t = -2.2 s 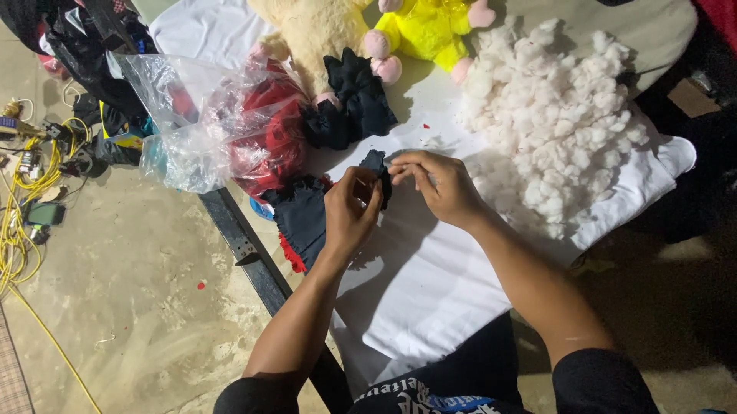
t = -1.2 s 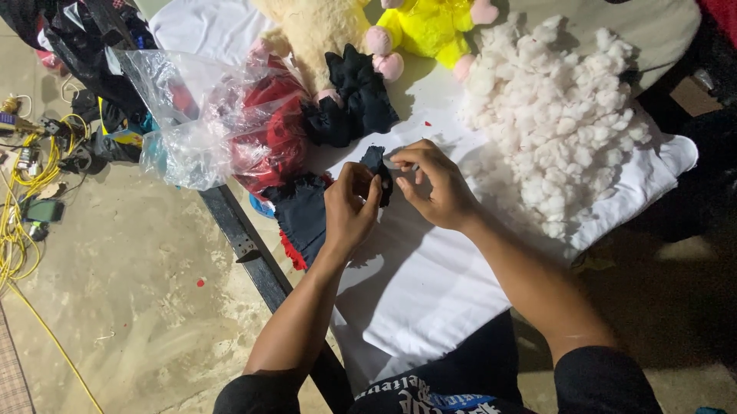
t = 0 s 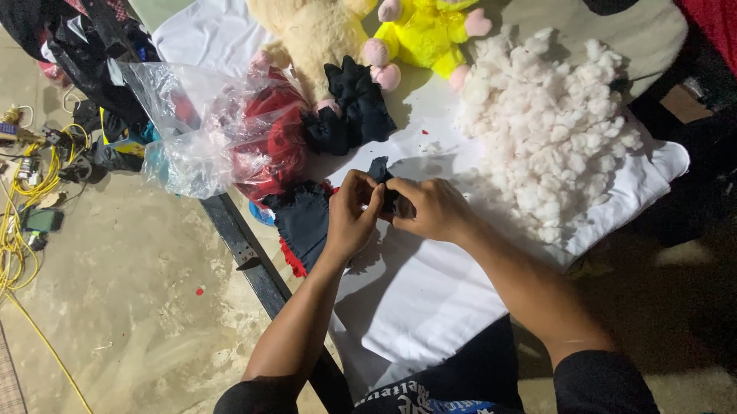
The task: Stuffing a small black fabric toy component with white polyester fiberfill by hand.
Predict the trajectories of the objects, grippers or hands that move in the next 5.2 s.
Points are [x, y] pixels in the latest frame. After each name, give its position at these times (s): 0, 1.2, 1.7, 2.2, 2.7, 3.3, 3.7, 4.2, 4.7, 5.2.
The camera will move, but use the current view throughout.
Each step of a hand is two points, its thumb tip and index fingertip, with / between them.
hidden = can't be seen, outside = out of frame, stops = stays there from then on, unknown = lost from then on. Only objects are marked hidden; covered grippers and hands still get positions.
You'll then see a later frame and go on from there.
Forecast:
small black fabric toy piece: [383, 184] [360, 175] [362, 174] [363, 169] [373, 176] [373, 178] [365, 180] [369, 180] stops
left hand: [382, 187]/[377, 188] [354, 171]/[349, 175] [358, 172]/[355, 178] [365, 178]/[361, 175] [370, 182]/[366, 178] [370, 184]/[368, 181] [359, 181]/[358, 180] [363, 183]/[361, 180] [365, 182]/[364, 180] [368, 181]/[368, 177]
right hand: [395, 216]/[385, 186] [414, 188]/[406, 184] [413, 176]/[392, 163] [388, 173]/[388, 172] [395, 171]/[392, 168] [409, 167]/[399, 159] [429, 193]/[414, 164] [408, 162]/[409, 166] [396, 168]/[402, 168] [380, 189]/[377, 171]

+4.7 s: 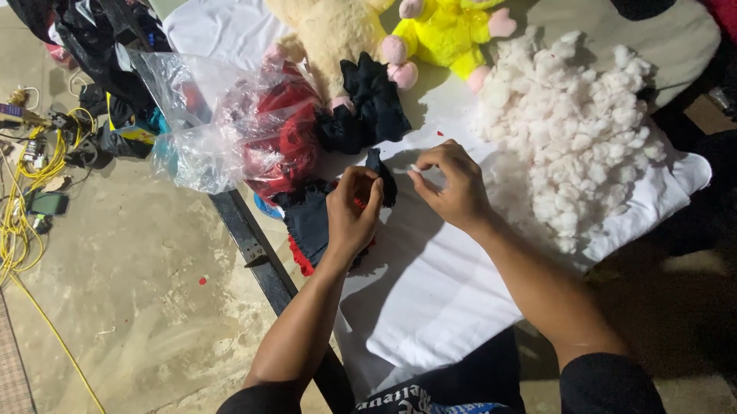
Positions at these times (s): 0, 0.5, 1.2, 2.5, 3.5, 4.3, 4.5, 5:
small black fabric toy piece: [381, 176] [383, 174] [391, 179] [394, 194] [394, 197] [393, 187] stops
left hand: [378, 181]/[377, 178] [380, 180]/[381, 176] [388, 184]/[388, 182] [368, 173]/[383, 179] [377, 176]/[387, 180] [377, 187]/[377, 148] [404, 214]/[371, 144] [405, 200]/[378, 144]
right hand: [411, 168]/[417, 169] [394, 190]/[392, 171] [398, 207]/[390, 179] [391, 210]/[425, 221] [396, 218]/[421, 227] [398, 209]/[422, 217] [406, 191]/[415, 201] [395, 205]/[403, 199]

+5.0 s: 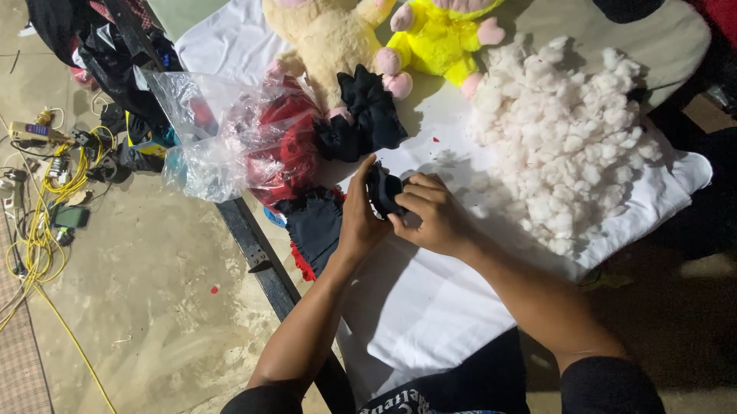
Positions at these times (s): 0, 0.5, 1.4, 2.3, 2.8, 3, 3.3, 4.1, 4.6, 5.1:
small black fabric toy piece: [385, 191] [376, 190] [378, 192] [385, 194] [385, 196] [386, 197] [391, 201] [385, 202] [363, 190] [362, 191]
left hand: [400, 208]/[371, 155] [386, 208]/[366, 165] [388, 204]/[367, 169] [396, 211]/[373, 160] [395, 216]/[378, 165] [393, 216]/[379, 165] [393, 215]/[387, 170] [390, 203]/[380, 167] [370, 190]/[350, 160] [375, 193]/[355, 160]
right hand: [388, 214]/[396, 207] [451, 157]/[453, 146] [420, 173]/[413, 173] [410, 180]/[408, 178] [401, 197]/[403, 199] [396, 212]/[406, 213] [387, 233]/[412, 212] [374, 237]/[391, 211] [465, 145]/[465, 114] [437, 174]/[436, 160]

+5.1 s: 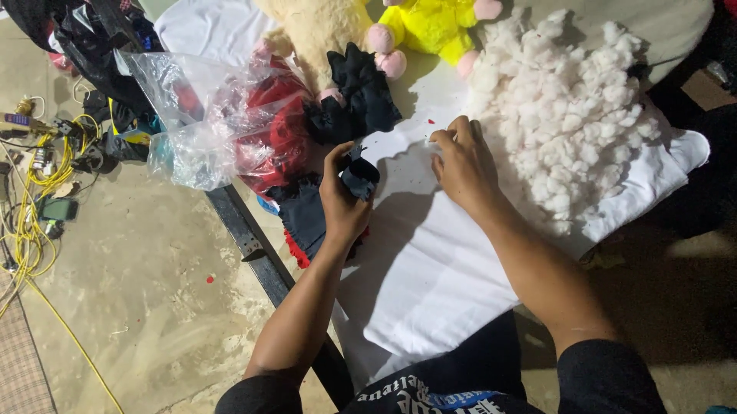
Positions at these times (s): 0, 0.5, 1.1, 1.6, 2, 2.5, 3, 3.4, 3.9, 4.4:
small black fabric toy piece: [359, 176] [361, 177] [366, 180] [375, 179] [381, 186] stops
left hand: [373, 178]/[351, 144] [376, 181]/[358, 146] [381, 182]/[364, 152] [387, 194]/[368, 152] [393, 198]/[377, 157] [394, 202]/[378, 166] [394, 199]/[375, 167] [392, 197]/[374, 164] [391, 205]/[376, 154] [401, 203]/[374, 156]
right hand: [436, 157]/[435, 142] [429, 156]/[430, 154] [405, 172]/[402, 166] [398, 181]/[402, 171] [395, 179]/[395, 183] [393, 181]/[396, 184] [410, 177]/[391, 163] [398, 194]/[400, 189] [388, 210]/[400, 202] [385, 215]/[401, 198]

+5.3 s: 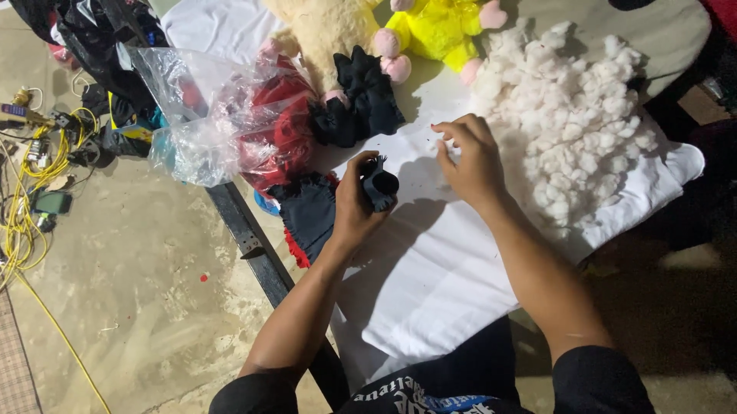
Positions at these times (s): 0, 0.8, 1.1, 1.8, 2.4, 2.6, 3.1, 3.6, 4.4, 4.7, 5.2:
left hand: [395, 197]/[374, 152] [393, 197]/[374, 156] [386, 192]/[374, 157] [405, 189]/[388, 169] [387, 178]/[380, 170] [385, 175]/[377, 163] [399, 183]/[388, 169] [396, 187]/[387, 173] [382, 191]/[360, 145] [382, 193]/[362, 148] [386, 199]/[368, 148]
right hand: [439, 143]/[433, 130] [434, 145]/[416, 148] [414, 162]/[407, 146] [407, 165]/[410, 169] [420, 150]/[415, 150] [425, 155]/[412, 143] [396, 196]/[396, 182] [403, 179]/[400, 179] [403, 194]/[405, 194] [400, 193]/[400, 193] [405, 171]/[402, 168]

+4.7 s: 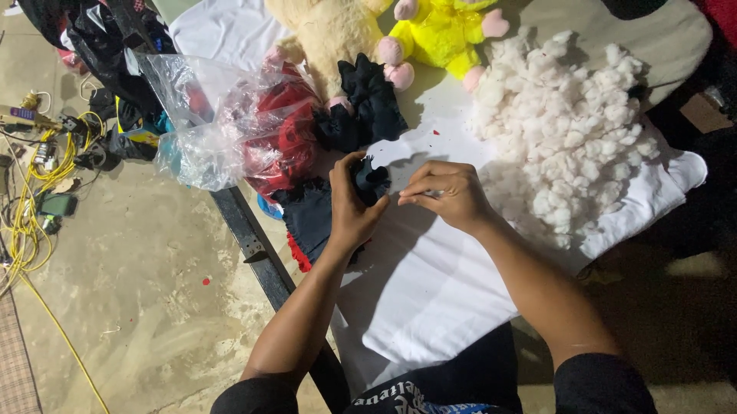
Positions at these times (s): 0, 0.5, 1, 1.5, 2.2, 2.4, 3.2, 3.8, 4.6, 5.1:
small black fabric toy piece: [370, 182] [377, 184] [386, 187] [393, 193] [393, 193] [393, 193] [381, 185] stops
left hand: [383, 197]/[364, 152] [388, 203]/[370, 153] [396, 208]/[378, 157] [402, 215]/[394, 166] [408, 216]/[391, 161] [409, 212]/[388, 160] [397, 205]/[373, 154] stops
right hand: [402, 198]/[402, 197] [406, 176]/[404, 172] [404, 186]/[409, 187] [412, 171]/[407, 171] [431, 182]/[396, 169] [436, 160]/[418, 149] [427, 162]/[415, 162] [411, 177]/[415, 182] [411, 181]/[414, 183] [410, 174]/[402, 174]

